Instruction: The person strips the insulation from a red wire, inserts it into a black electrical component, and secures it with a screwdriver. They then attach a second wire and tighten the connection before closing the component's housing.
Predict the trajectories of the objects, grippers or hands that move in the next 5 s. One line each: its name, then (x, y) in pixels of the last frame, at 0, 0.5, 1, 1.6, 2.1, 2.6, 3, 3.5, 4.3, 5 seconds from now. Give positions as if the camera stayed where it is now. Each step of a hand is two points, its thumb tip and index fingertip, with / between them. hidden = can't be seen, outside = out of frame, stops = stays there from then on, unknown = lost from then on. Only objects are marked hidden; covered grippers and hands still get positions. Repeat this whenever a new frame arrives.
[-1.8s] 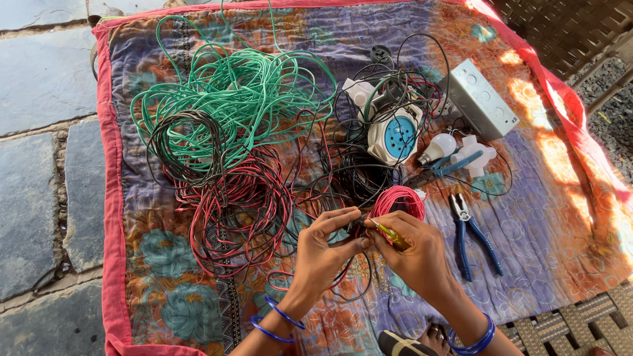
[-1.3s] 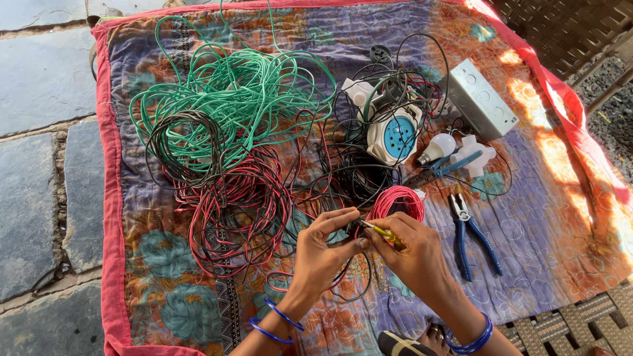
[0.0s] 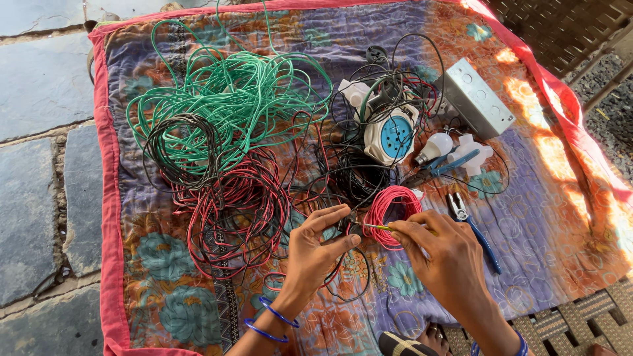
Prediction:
yellow screwdriver: (388, 228) (386, 228) (382, 232) (382, 233) (384, 231) (383, 231) (383, 233) (380, 236) (391, 241) (392, 242)
red and black wire pair: (333, 273) (334, 272) hidden hidden hidden hidden hidden hidden (275, 278) (273, 278)
right hand: (397, 240)/(394, 223) (394, 239)/(392, 224) (392, 244)/(393, 231) (402, 245)/(394, 232) (401, 243)/(394, 231) (400, 244)/(394, 234) (401, 246)/(395, 236) (389, 247)/(388, 237) (395, 252)/(397, 236) (392, 248)/(402, 236)

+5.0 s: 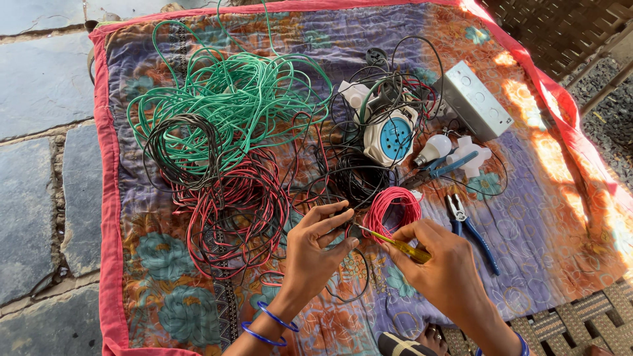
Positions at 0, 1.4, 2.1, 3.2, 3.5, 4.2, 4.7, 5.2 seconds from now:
right hand: (392, 249)/(401, 237) (387, 253)/(395, 240) (387, 250)/(387, 251) (394, 246)/(390, 233) (393, 249)/(388, 235) (387, 251)/(382, 246) (384, 254)/(386, 237) (381, 251)/(381, 239)

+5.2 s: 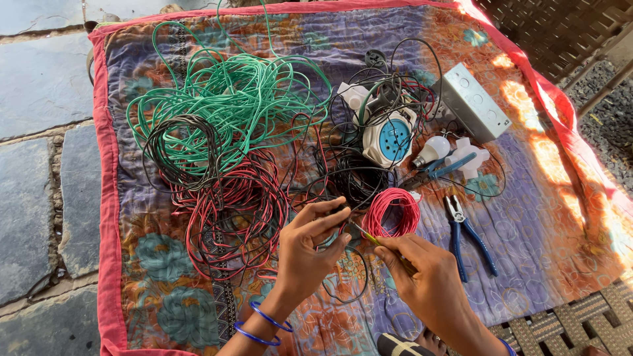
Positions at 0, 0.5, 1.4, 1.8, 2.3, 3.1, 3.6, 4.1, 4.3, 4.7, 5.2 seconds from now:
left hand: (347, 236)/(349, 208) (344, 234)/(336, 193) (348, 233)/(341, 199) (345, 232)/(340, 197) (342, 233)/(345, 200) (336, 225)/(337, 198) (338, 224)/(341, 200) (339, 233)/(340, 203) (339, 234)/(338, 201) (339, 234)/(341, 204) (339, 235)/(344, 206)
right hand: (380, 251)/(380, 239) (379, 254)/(376, 247) (382, 248)/(381, 234) (380, 249)/(379, 236) (383, 245)/(376, 242) (388, 249)/(381, 231) (384, 251)/(379, 231) (381, 256)/(374, 237) (376, 255)/(372, 238) (379, 252)/(375, 244) (390, 240)/(378, 243)

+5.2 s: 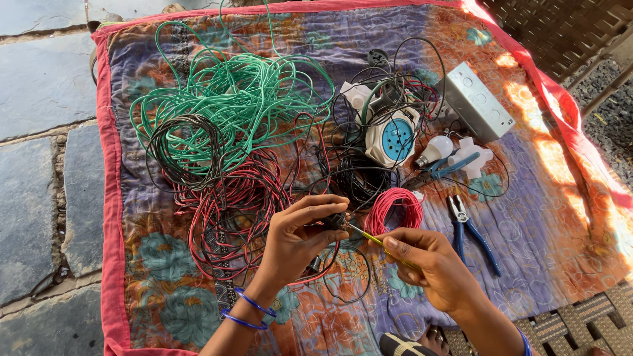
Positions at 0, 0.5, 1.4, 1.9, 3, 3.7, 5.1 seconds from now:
yellow screwdriver: (382, 243) (381, 248) (381, 246) (375, 245) (383, 251) (426, 221) (434, 248)
black bulb holder body: (334, 221) (334, 222) (336, 213) (331, 216) (334, 224) (318, 198) (341, 221)
red and black wire pair: (321, 274) (321, 274) (323, 281) (322, 281) (322, 275) (315, 246) (328, 277)
left hand: (342, 234)/(346, 205) (339, 233)/(345, 208) (338, 223)/(344, 200) (340, 233)/(341, 201) (342, 236)/(346, 210) (312, 203)/(315, 187) (341, 222)/(345, 210)
right hand: (393, 239)/(380, 242) (389, 239)/(370, 248) (386, 260)/(380, 234) (377, 259)/(374, 237) (389, 242)/(368, 250) (431, 227)/(430, 222) (361, 233)/(355, 223)

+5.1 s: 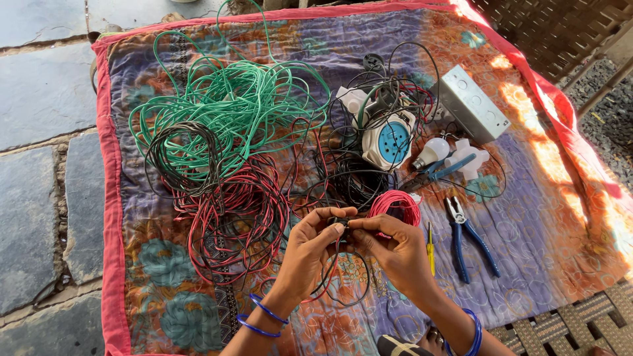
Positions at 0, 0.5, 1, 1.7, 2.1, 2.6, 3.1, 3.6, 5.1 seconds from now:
black bulb holder body: (339, 224) (338, 225) (347, 228) (357, 227) (349, 235) (353, 223) (351, 231) (351, 232) (480, 153)
red and black wire pair: (327, 280) (329, 282) (334, 273) (300, 235) (313, 194) (321, 187) (324, 189) (324, 187) (396, 193)
left hand: (339, 226)/(343, 213) (343, 228)/(347, 214) (339, 216)/(345, 213) (354, 241)/(345, 217) (335, 218)/(348, 223) (355, 240)/(337, 217) (343, 244)/(348, 220) (344, 246)/(350, 228) (311, 248)/(334, 237)
right hand: (359, 236)/(353, 225) (356, 237)/(353, 222) (363, 232)/(363, 227) (374, 215)/(373, 222) (367, 230)/(365, 227) (375, 222)/(375, 222) (369, 229)/(373, 225) (368, 228)/(368, 222) (497, 157)/(480, 134)

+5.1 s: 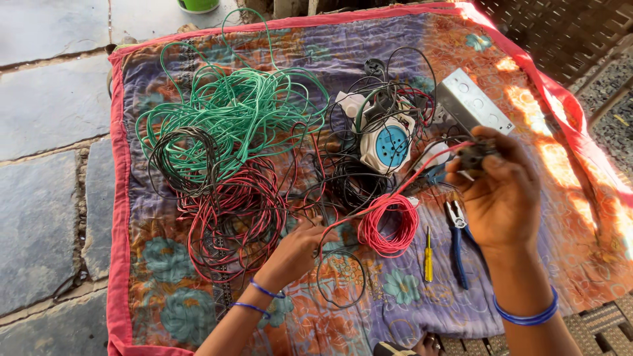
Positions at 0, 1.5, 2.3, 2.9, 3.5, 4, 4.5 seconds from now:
black bulb holder body: (478, 155) (554, 155) (618, 151) (614, 69) (355, 120) (325, 131) (316, 139)
black bulb holder cap: hidden (358, 223) (430, 140) (475, 68) (324, 132) (311, 147) (303, 152)
red and black wire pair: (394, 195) (473, 201) (526, 77) (389, 174) (328, 220) (337, 215) (335, 215)
left hand: (313, 247)/(335, 237) (356, 234)/(355, 214) (443, 163)/(435, 133) (483, 104)/(491, 57) (317, 152)/(320, 127) (304, 163)/(301, 145) (300, 167)/(296, 151)
right hand: (495, 160)/(479, 136) (575, 154)/(556, 135) (614, 158)/(625, 141) (610, 84)/(593, 61) (360, 138)/(351, 104) (332, 139)/(321, 116) (326, 145)/(307, 126)

